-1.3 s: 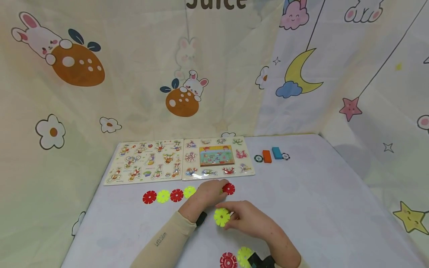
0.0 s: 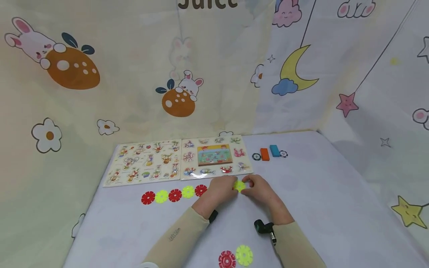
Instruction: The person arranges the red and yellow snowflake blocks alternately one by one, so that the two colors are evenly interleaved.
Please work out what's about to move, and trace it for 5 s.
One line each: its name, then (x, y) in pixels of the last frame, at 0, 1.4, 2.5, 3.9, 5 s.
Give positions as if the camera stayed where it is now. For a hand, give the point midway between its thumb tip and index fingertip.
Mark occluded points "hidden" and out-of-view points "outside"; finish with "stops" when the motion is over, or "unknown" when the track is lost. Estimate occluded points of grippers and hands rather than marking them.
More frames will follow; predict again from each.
red snowflake block: (227, 260) (224, 260) (241, 198) (251, 184) (251, 184)
left hand: (238, 190) (241, 188) (242, 191) (248, 188) (251, 186)
right hand: (244, 188) (228, 262) (241, 198) (255, 186) (245, 236)

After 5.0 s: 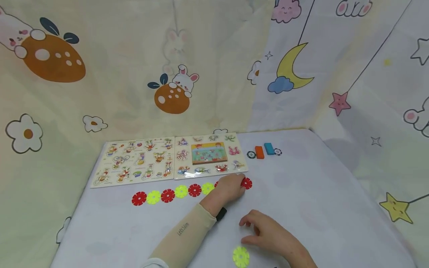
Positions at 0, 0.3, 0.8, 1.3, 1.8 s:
yellow snowflake block: (241, 257) (240, 253) (244, 246) (259, 186) (259, 181)
right hand: (242, 237) (239, 259) (244, 247) (260, 186) (261, 180)

